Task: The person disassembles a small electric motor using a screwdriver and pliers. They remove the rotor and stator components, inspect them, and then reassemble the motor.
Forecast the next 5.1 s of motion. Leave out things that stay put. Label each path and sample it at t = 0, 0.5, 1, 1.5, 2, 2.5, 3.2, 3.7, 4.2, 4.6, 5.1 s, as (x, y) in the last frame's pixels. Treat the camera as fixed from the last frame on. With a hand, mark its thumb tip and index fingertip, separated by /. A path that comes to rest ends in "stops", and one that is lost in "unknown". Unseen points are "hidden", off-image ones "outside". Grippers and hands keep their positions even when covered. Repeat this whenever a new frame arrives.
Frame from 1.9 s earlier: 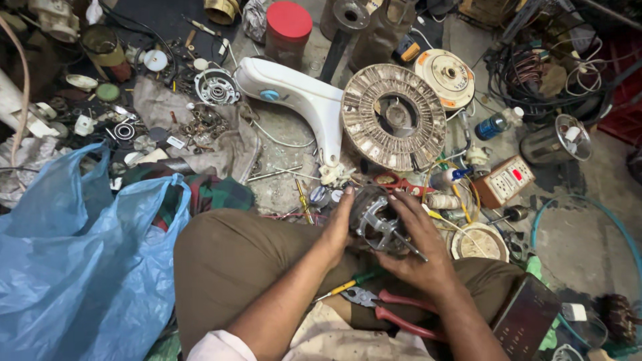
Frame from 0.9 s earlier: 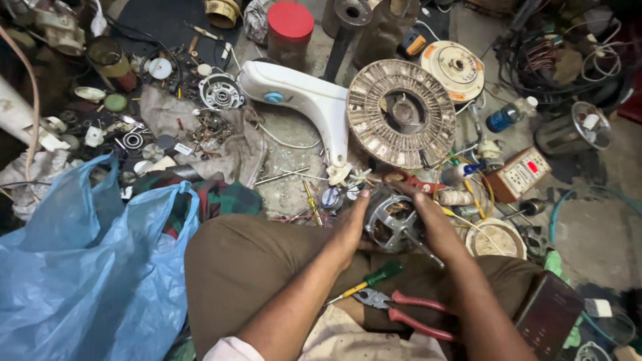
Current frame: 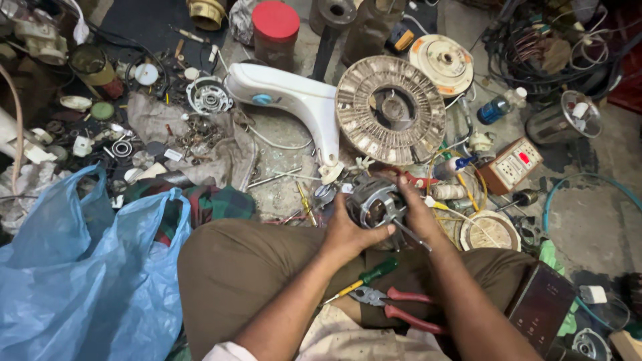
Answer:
small metal electric motor: (377, 204) (371, 196) (348, 187) (350, 192) (361, 198) (365, 197) (357, 194) (367, 211) (364, 202) (366, 204) (369, 201)
red-handled combination pliers: (389, 303) (389, 303) (397, 304) (442, 319) (425, 221) (415, 261) (410, 276) (380, 255) stops
left hand: (390, 230)/(354, 193) (388, 216)/(356, 187) (326, 184)/(342, 176) (329, 192)/(342, 182) (358, 207)/(355, 190) (363, 204)/(353, 184) (368, 208)/(348, 179) (387, 228)/(348, 186) (383, 217)/(341, 180) (385, 219)/(343, 181) (388, 218)/(344, 188)
right hand: (403, 176)/(375, 176) (399, 163)/(374, 169) (388, 289)/(390, 264) (444, 329)/(436, 292) (418, 242)/(433, 194) (418, 280)/(429, 240) (411, 293)/(418, 268) (423, 252)/(429, 252) (421, 235)/(427, 235) (426, 226)/(428, 246) (428, 234)/(428, 240)

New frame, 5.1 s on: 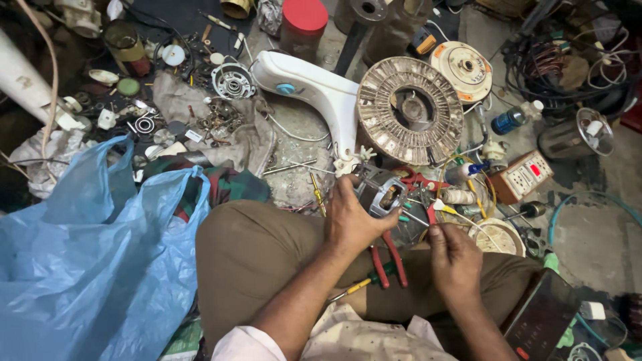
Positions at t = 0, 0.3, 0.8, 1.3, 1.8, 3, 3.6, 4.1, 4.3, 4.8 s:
small metal electric motor: (380, 193) (381, 194) (371, 193) (369, 195) (376, 201) (376, 188) (407, 205) (392, 207) stops
red-handled combination pliers: (382, 248) (382, 248) (382, 248) (382, 248) (382, 248) (382, 248) (382, 248) (391, 258) (393, 251) (447, 297)
left hand: (397, 209)/(357, 177) (396, 212)/(358, 177) (387, 207)/(346, 178) (378, 205)/(339, 183) (363, 193)/(352, 184) (358, 182)/(378, 183) (398, 205)/(404, 196) (384, 212)/(393, 209) (386, 214)/(392, 207) (382, 207)/(389, 200)
right hand: (435, 229)/(434, 235) (437, 225)/(431, 250) (421, 225)/(420, 239) (421, 232)/(421, 223) (404, 206)/(406, 182) (393, 80)/(403, 77) (453, 93)/(453, 83) (384, 275)/(399, 247) (385, 273)/(400, 244) (427, 329)/(439, 292)

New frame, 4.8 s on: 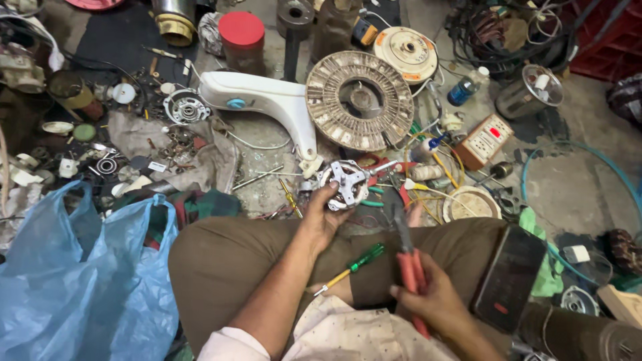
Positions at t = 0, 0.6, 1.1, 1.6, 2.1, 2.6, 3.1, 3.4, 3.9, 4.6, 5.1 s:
small metal electric motor: (343, 186) (339, 179) (345, 189) (343, 180) (347, 188) (346, 189) (333, 183) (343, 189) (328, 195) (330, 181) (329, 176)
red-handled combination pliers: (408, 257) (382, 261) (348, 286) (348, 286) (361, 287) (399, 204) (400, 241) (334, 285) (334, 285) (334, 285) (342, 288)
left hand: (332, 185)/(342, 179) (332, 185)/(328, 173) (339, 191)/(345, 182) (335, 182)/(331, 172) (351, 189)/(340, 174) (342, 188)/(334, 174) (329, 178)/(329, 171) (322, 177)/(340, 175) (315, 182)/(334, 181) (308, 178)/(335, 178) (304, 176)/(334, 172)
right hand: (394, 291)/(403, 255) (379, 267)/(388, 254) (359, 195)/(352, 178) (373, 188)/(375, 187) (381, 293)/(368, 274) (394, 226)/(411, 194) (398, 261)/(405, 237) (388, 259)/(389, 238) (322, 183)/(317, 173) (367, 294)/(362, 259) (366, 291)/(360, 270)

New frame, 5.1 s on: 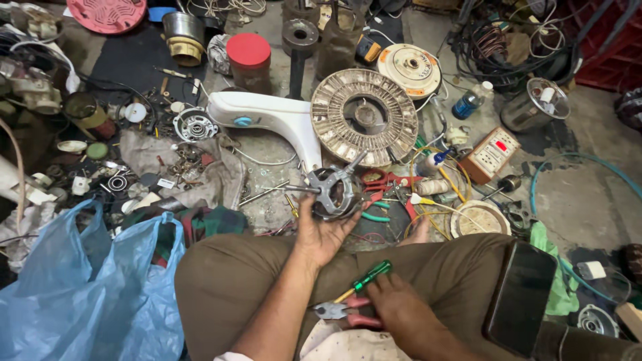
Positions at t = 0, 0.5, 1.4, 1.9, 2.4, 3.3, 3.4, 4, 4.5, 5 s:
small metal electric motor: (336, 193) (336, 194) (342, 202) (345, 195) (348, 200) (330, 201) stops
red-handled combination pliers: (351, 312) (380, 247) (348, 306) (348, 306) (348, 306) (352, 317) (351, 316) (399, 227) (421, 213) (399, 213)
left hand: (310, 194)/(341, 189) (321, 198)/(331, 188) (333, 202)/(344, 193) (335, 194)/(349, 190) (340, 197)/(352, 198) (294, 200)/(349, 203) (294, 200)/(350, 203) (295, 198)/(345, 202) (298, 198)/(345, 200) (292, 198)/(341, 193)
right hand: (376, 313)/(370, 290) (386, 276)/(399, 245) (344, 209)/(335, 194) (353, 186)/(355, 177) (361, 192)/(356, 185) (379, 319)/(359, 301) (368, 317)/(358, 299) (390, 254)/(405, 206) (399, 240)/(442, 198) (388, 238)/(407, 185)

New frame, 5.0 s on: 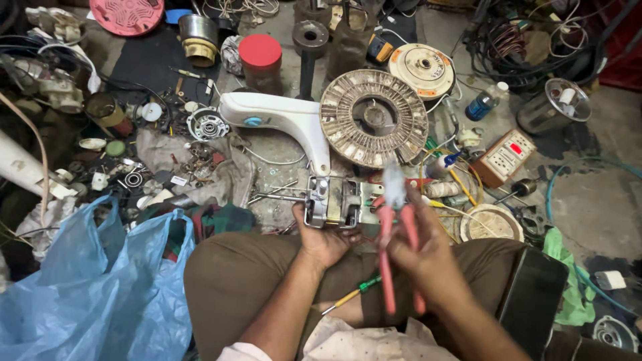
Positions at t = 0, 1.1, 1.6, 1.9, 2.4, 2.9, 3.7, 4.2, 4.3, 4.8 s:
small metal electric motor: (333, 203) (331, 198) (334, 196) (355, 207) (351, 207) (351, 212) stops
red-handled combination pliers: (397, 218) (379, 247) (375, 299) (362, 314) stops
left hand: (295, 198)/(344, 195) (296, 198)/(340, 193) (304, 196)/(349, 195) (337, 204)/(346, 193) (334, 204)/(349, 199) (334, 205)/(348, 200) (346, 202)/(347, 199) (350, 205)/(339, 195) stops
right hand: (387, 242)/(409, 189) (366, 272)/(397, 225) (379, 323)/(367, 278) (385, 262)/(386, 231) (341, 205)/(346, 193) (349, 207)/(340, 195) (362, 208)/(354, 198) (367, 212)/(376, 202) (372, 215)/(379, 206) (354, 213)/(378, 208)

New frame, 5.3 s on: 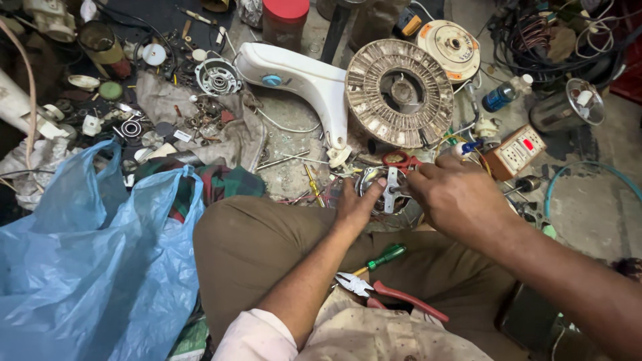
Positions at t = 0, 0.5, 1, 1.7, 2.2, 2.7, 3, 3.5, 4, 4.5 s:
left hand: (382, 183)/(360, 177) (384, 185)/(360, 175) (380, 182)/(358, 172) (376, 183)/(370, 182) (371, 185)/(370, 184) (374, 186)/(372, 183) (374, 183)/(374, 184) (369, 181)/(377, 183) stops
right hand: (419, 195)/(418, 185) (410, 194)/(430, 193) (423, 196)/(415, 183) (403, 194)/(400, 183) (398, 189)/(404, 179) (389, 191)/(410, 190) (403, 192)/(404, 187) (394, 182)/(402, 179) (389, 185)/(388, 174) (383, 185)/(392, 170)

